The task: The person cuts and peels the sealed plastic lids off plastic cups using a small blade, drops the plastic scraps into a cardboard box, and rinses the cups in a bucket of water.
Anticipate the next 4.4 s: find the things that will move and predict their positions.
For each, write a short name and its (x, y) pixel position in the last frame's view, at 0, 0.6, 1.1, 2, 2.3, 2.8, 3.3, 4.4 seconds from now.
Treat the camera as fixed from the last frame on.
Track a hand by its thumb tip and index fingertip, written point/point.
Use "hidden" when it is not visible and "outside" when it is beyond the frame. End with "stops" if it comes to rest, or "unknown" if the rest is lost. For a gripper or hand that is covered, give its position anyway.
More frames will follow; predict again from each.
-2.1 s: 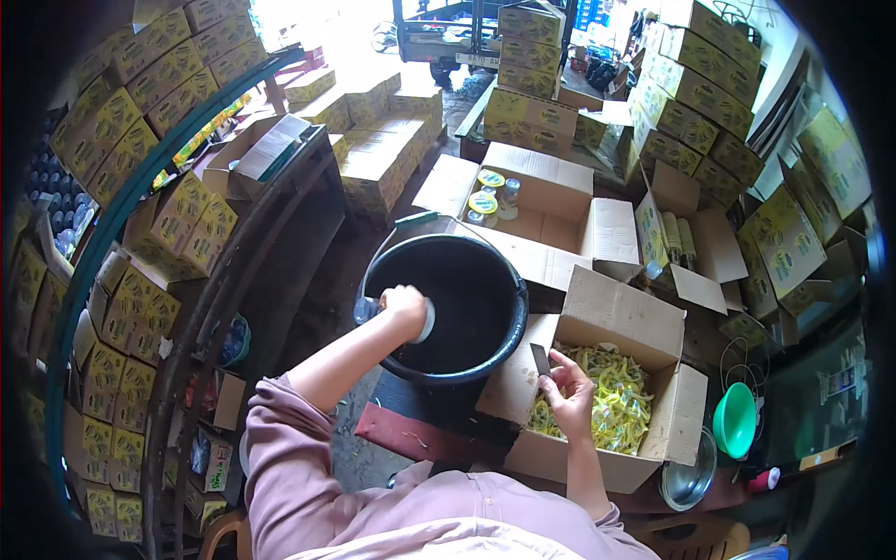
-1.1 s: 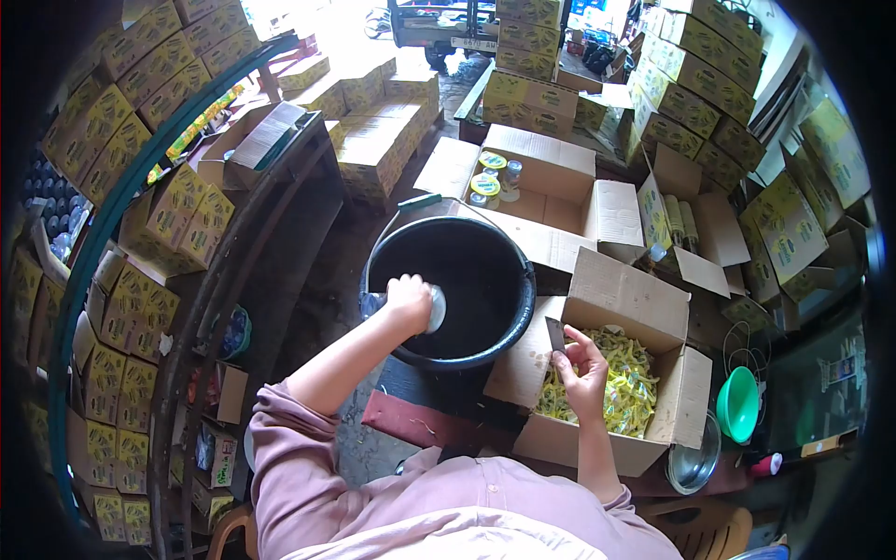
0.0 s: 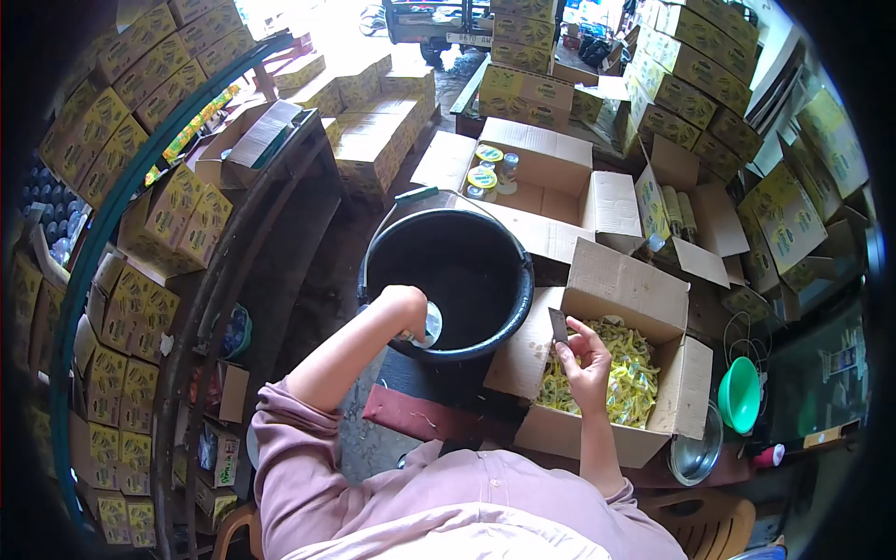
clear plastic cup with yellow seal: (414, 322) (464, 283) (467, 291) (465, 294) (473, 297) (479, 304) (475, 335) (492, 344)
small flat metal blade: (559, 326) (541, 305) (497, 295) (500, 289) (504, 289) (511, 281) (518, 273) (534, 281)
left hand: (419, 345)/(403, 327) (479, 308)/(460, 256) (481, 307)/(448, 266) (477, 317)/(448, 271) (484, 318)/(461, 275) (489, 328)/(477, 286) (456, 347)/(505, 326) (494, 375)/(514, 337)
right hand: (559, 346)/(567, 319) (537, 321)/(544, 299) (526, 307)/(512, 295) (515, 306)/(498, 285) (514, 298)/(501, 262) (510, 298)/(501, 265) (507, 306)/(503, 297) (520, 310)/(505, 290)

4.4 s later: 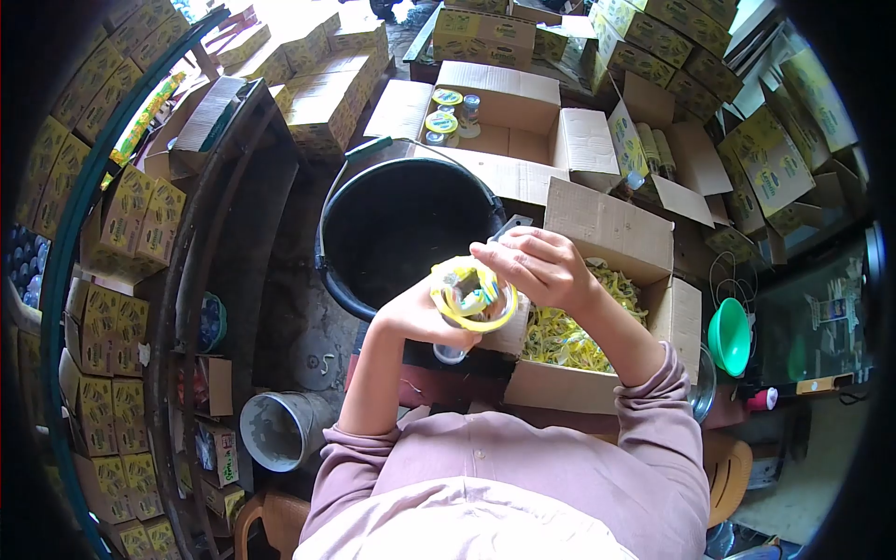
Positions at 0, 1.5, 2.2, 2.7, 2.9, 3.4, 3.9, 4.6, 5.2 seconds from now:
clear plastic cup with yellow seal: (466, 307) (482, 325) (493, 320) (497, 275) (504, 278) (527, 268) (514, 268) (384, 244) (420, 228)
small flat metal blade: (507, 231) (523, 249) (592, 255) (603, 288) (588, 286) (583, 289) (624, 307) (584, 259) (534, 253)
left hand: (472, 342)/(491, 297) (495, 353)/(520, 319) (492, 344)/(531, 316) (503, 308)/(517, 262) (506, 302)/(516, 261) (532, 285)/(543, 255) (532, 292)/(536, 245) (400, 257)/(415, 228) (437, 250)/(418, 214)
right hand: (494, 266)/(474, 246) (514, 278)/(500, 262) (599, 257)/(598, 249) (623, 303)/(615, 271) (589, 294)/(580, 274) (607, 299)/(603, 293) (643, 319)/(637, 298) (599, 279)/(595, 261) (548, 267)/(544, 250)

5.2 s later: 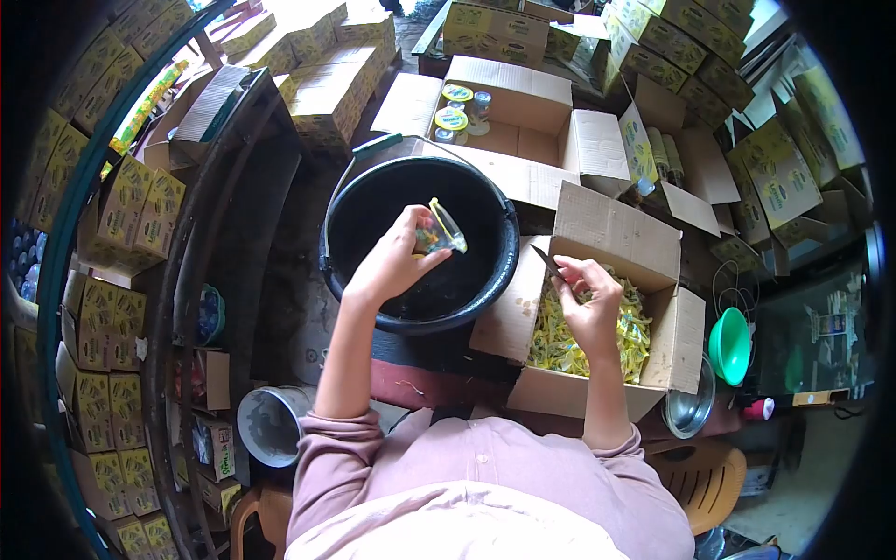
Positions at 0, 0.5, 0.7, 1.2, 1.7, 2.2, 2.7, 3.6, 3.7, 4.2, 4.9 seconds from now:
clear plastic cup with yellow seal: (431, 232) (439, 272) (422, 265) (427, 263) (431, 263) (431, 262) (430, 260) (560, 345) (576, 350) (618, 353) (622, 329)
small flat metal blade: (549, 263) (486, 244) (473, 247) (466, 246) (464, 243) (480, 234) (469, 248) (621, 322) (632, 341) (669, 346) (656, 306)
left hand: (448, 255)/(430, 217) (482, 296)/(436, 239) (458, 282)/(425, 238) (465, 292)/(426, 236) (466, 292)/(428, 239) (470, 292)/(434, 236) (465, 287)/(425, 234) (589, 379)/(560, 317) (605, 381)/(576, 320) (631, 371)/(622, 331) (636, 352)/(627, 315)
right hand: (562, 278)/(559, 261) (495, 264)/(497, 248) (484, 267)/(485, 251) (474, 267)/(475, 252) (471, 261)/(473, 252) (482, 258)/(485, 244) (471, 271)/(474, 261) (610, 345)/(622, 341) (622, 364)/(634, 362) (662, 362)/(673, 360) (656, 324)/(665, 318)

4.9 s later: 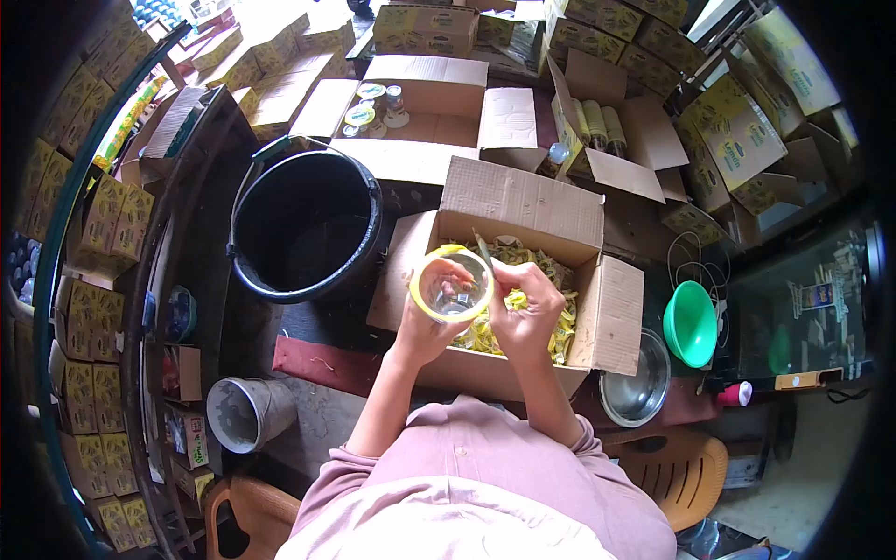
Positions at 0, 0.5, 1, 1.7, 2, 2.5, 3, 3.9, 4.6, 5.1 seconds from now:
clear plastic cup with yellow seal: (451, 286) (450, 293) (470, 306) (478, 315) (485, 324) (478, 314) (487, 321) (490, 303) (486, 309) (498, 313)
small flat metal blade: (486, 256) (496, 272) (513, 284) (517, 289) (516, 297) (530, 298) (523, 294) (535, 289) (528, 287) (537, 290)
left hand: (477, 312)/(455, 269) (483, 329)/(454, 264) (492, 340)/(468, 278) (493, 350)/(484, 288) (495, 360)/(498, 297) (483, 350)/(491, 288) (490, 358)/(499, 301) (498, 341)/(492, 276) (504, 341)/(496, 282) (522, 344)/(512, 285)
right hand: (493, 278)/(499, 269) (500, 294)/(507, 289) (509, 300)/(516, 294) (519, 300)/(522, 293) (522, 304)/(521, 297) (526, 315)/(536, 308) (526, 312)/(532, 303) (534, 306)/(542, 298) (527, 306)/(532, 293) (538, 306)/(542, 296)

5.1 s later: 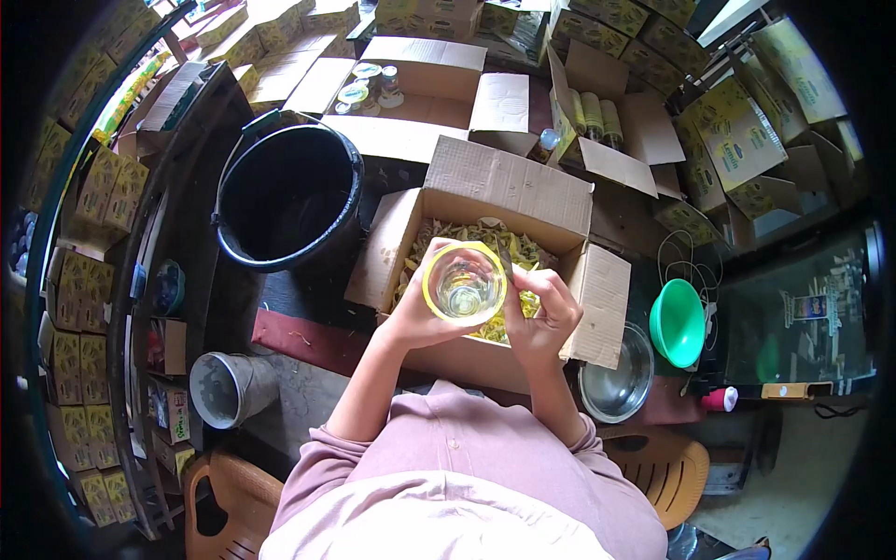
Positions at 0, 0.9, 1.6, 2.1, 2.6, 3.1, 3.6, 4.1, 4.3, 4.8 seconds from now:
left hand: (490, 320)/(481, 257) (482, 327)/(484, 265) (483, 316)/(478, 254) (489, 317)/(472, 242) (482, 324)/(484, 265) (484, 304)/(473, 245) (481, 318)/(484, 259) (480, 315)/(480, 254) (480, 326)/(487, 263) (464, 313)/(463, 248)
right hand: (508, 282)/(511, 270) (510, 280)/(513, 266) (507, 276)/(510, 262) (505, 276)/(511, 263) (503, 277)/(510, 265) (506, 279)/(511, 271) (507, 278)/(510, 267) (503, 285)/(511, 281) (509, 280)/(515, 274) (526, 285)/(529, 271)

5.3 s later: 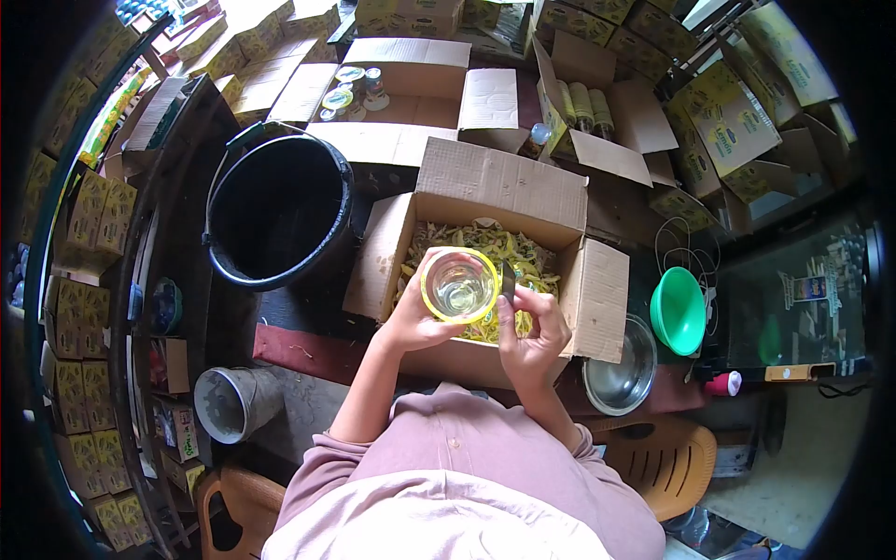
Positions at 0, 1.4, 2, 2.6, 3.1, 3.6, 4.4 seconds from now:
clear plastic cup with yellow seal: (459, 287) (466, 293) (448, 283) (424, 280) (291, 210) (288, 224) (553, 116)
small flat metal blade: (508, 284) (534, 265) (565, 296) (571, 351) (573, 346) (573, 346) hidden
left hand: (468, 320)/(468, 259) (479, 331)/(482, 266) (468, 312)/(460, 260) (401, 262)/(417, 247) (268, 216)/(290, 193) (258, 229)/(313, 203) (244, 233)/(231, 220)
right hand: (503, 303)/(515, 288) (525, 289)/(536, 276) (562, 310)/(576, 290) (570, 352)/(594, 338) (555, 325)/(588, 308) (289, 232)/(292, 197) (561, 111)/(579, 104)

